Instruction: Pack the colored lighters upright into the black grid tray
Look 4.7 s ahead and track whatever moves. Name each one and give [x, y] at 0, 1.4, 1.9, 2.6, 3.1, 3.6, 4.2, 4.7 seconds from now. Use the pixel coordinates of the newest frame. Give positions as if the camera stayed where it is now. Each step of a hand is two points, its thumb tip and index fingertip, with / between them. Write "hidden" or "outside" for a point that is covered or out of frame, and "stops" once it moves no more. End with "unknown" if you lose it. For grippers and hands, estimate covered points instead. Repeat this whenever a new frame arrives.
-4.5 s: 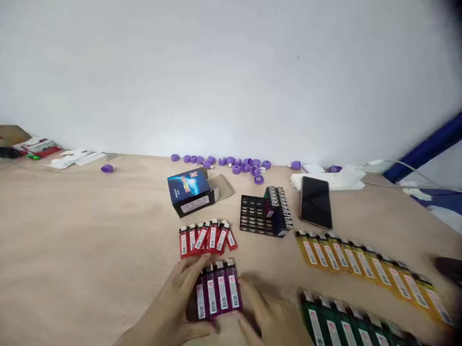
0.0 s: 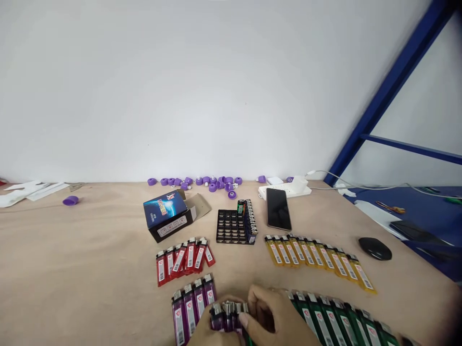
bunch of purple lighters: [227, 318] outside outside outside outside outside [135, 334] [155, 319]
pair of purple lighters: hidden hidden hidden outside outside [233, 301] [225, 301] [225, 294]
green lighter: [246, 335] [269, 321] [271, 317] [262, 319] stops
left hand: [239, 337]/[242, 299] outside outside/[274, 341] outside outside unknown
right hand: [243, 316]/[255, 321] [268, 292]/[274, 311] [268, 310]/[263, 294] outside unknown

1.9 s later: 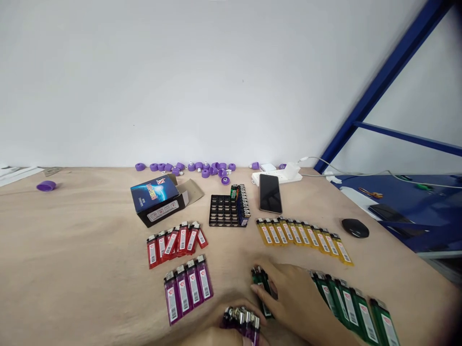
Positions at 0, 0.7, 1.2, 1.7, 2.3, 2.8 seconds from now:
bunch of purple lighters: [240, 323] [234, 320] [225, 341] [173, 327] [127, 314] [148, 299]
pair of purple lighters: hidden [256, 331] [244, 336] [226, 279] [218, 279] [218, 273]
left hand: [254, 319]/[264, 311] outside/[266, 326] outside/[268, 332] unknown
right hand: [259, 285]/[255, 272] [257, 325]/[254, 317] unknown

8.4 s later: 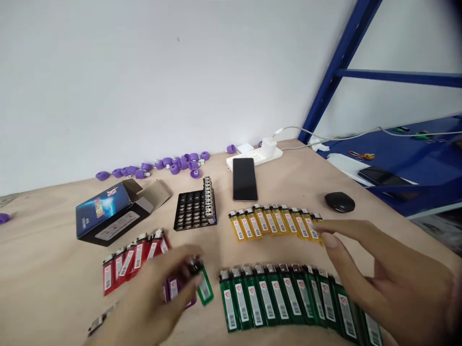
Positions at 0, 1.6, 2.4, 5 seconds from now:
green lighter: [202, 283] [221, 302] [247, 295] [243, 290]
left hand: [198, 272]/[206, 252] [229, 325]/[221, 266] [251, 328]/[249, 265] unknown
right hand: [330, 232]/[318, 226] [338, 299]/[341, 262] [354, 301]/[341, 264] unknown

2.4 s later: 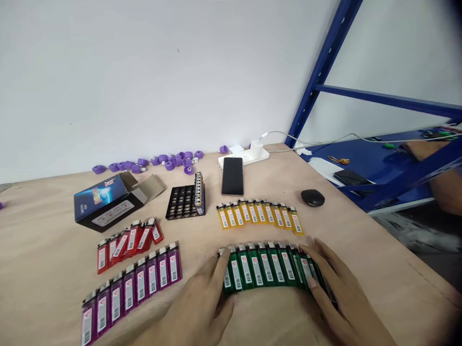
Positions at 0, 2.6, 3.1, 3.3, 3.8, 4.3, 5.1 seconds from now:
bunch of blue lighters: [199, 195] hidden [192, 198] [168, 228] [144, 314] [164, 290] [172, 267]

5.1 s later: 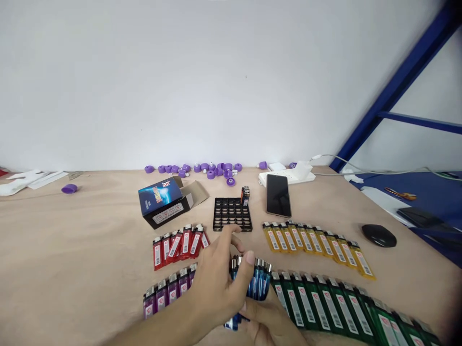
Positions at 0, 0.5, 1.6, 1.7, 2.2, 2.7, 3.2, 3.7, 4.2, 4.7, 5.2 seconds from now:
bunch of blue lighters: [249, 284] [252, 276] [246, 272] [246, 273] [242, 274] [225, 277] [90, 281] [92, 291] [90, 296] stops
left hand: [248, 249]/[244, 234] [265, 284]/[252, 267] [257, 264]/[246, 260] [257, 265]/[246, 262] [250, 264]/[244, 261] [131, 281]/[137, 268] [88, 277]/[97, 272] [73, 284]/[63, 301] [74, 281]/[59, 314] [52, 306]/[37, 338] [62, 301]/[43, 337]
right hand: [239, 298]/[238, 248] [245, 303]/[235, 272] [247, 279]/[242, 262] [247, 278]/[241, 262] [248, 269]/[242, 260] [197, 272]/[203, 288] [106, 272]/[115, 271] [117, 275]/[128, 267] [127, 265]/[134, 265] [129, 269]/[137, 262] [130, 268]/[134, 261]

